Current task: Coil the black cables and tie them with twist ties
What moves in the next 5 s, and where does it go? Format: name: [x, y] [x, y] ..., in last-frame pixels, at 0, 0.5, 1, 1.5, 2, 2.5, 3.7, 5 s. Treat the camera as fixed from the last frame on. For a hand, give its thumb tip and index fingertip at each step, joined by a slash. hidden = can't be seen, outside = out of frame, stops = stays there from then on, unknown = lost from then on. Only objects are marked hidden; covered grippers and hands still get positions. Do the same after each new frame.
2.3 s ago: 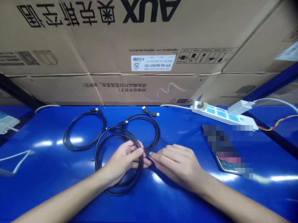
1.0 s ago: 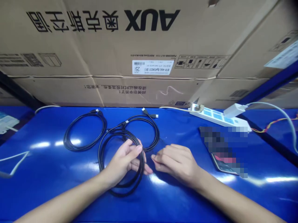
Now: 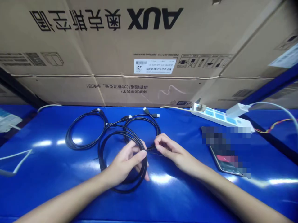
large coiled black cable: [122, 159] [120, 155] [123, 159] [125, 162] [121, 157] [126, 154] [87, 187] [122, 187]
black twist tie: [151, 149] [151, 152] [151, 155] [151, 159] [147, 157] [162, 139] [165, 138] [167, 142]
left hand: [148, 151]/[146, 150] [146, 149]/[144, 149] [150, 154]/[149, 154] [152, 160]/[151, 161] [146, 146]/[142, 147] [148, 146]/[139, 142] [99, 179]/[93, 166] [149, 174]/[145, 159]
right hand: [155, 144]/[156, 149] [158, 156]/[156, 145] [159, 158]/[152, 159] [150, 151]/[154, 158] [151, 159]/[152, 161] [165, 141]/[166, 142] [168, 137]/[164, 136] [152, 175]/[153, 181]

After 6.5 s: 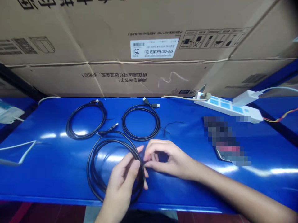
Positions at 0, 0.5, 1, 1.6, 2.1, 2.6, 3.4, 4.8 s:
large coiled black cable: [115, 170] [110, 172] [105, 172] [113, 169] [114, 168] stops
black twist tie: [144, 165] [140, 163] [132, 156] [141, 162] stops
left hand: [140, 157]/[143, 147] [133, 153]/[135, 153] [129, 150]/[129, 150] [137, 155]/[140, 154] [140, 157]/[143, 158] [140, 156]/[143, 158] [141, 156]/[143, 161] [139, 155]/[142, 155]
right hand: [145, 166]/[144, 162] [148, 172]/[138, 165] [151, 184]/[128, 161] [147, 169]/[144, 160] [146, 164]/[145, 162] [147, 165]/[144, 162] [145, 166]/[144, 163] [144, 161]/[141, 159]

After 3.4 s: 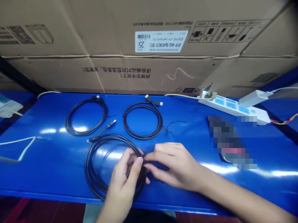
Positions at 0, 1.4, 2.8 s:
left hand: [143, 155]/[145, 161] [141, 154]/[144, 154] [140, 152]/[140, 156]
right hand: [147, 166]/[146, 163] [146, 161]/[144, 159] [143, 161]/[151, 163]

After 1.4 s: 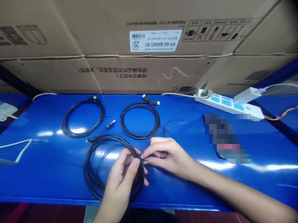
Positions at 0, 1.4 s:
right hand: [143, 160]/[141, 159] [140, 160]/[149, 162]

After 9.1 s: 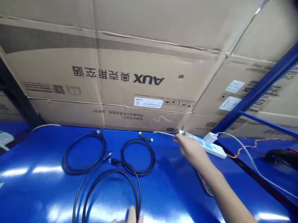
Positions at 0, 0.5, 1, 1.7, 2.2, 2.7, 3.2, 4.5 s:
large coiled black cable: hidden hidden [107, 208] [115, 198] [112, 201] [102, 206] [106, 203] [103, 205]
black twist tie: hidden hidden [131, 221] hidden hidden [136, 195] [136, 195] [134, 202]
right hand: [176, 141]/[173, 144] [136, 187]/[136, 196] [134, 195]/[136, 205] [135, 200]/[133, 207] [135, 203]/[132, 210] [135, 194]/[134, 192] [136, 193]/[132, 193] [138, 206]/[133, 209]

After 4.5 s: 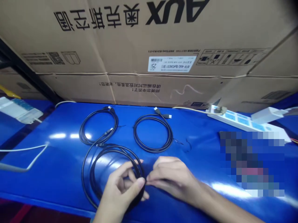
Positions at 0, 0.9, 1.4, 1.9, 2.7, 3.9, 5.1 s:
black twist tie: [146, 181] [146, 178] [142, 175] [145, 176] [146, 176] [145, 180] [145, 180]
left hand: [146, 174]/[142, 162] [144, 180]/[142, 164] [141, 172]/[138, 158] [141, 171]/[138, 158] [143, 170]/[136, 163] [144, 174]/[139, 162] [141, 175]/[137, 162]
right hand: [149, 186]/[144, 186] [146, 180]/[144, 183] [153, 183]/[141, 179] [142, 181]/[142, 173] [145, 179]/[149, 180] [147, 189]/[145, 183] [154, 185]/[148, 190]

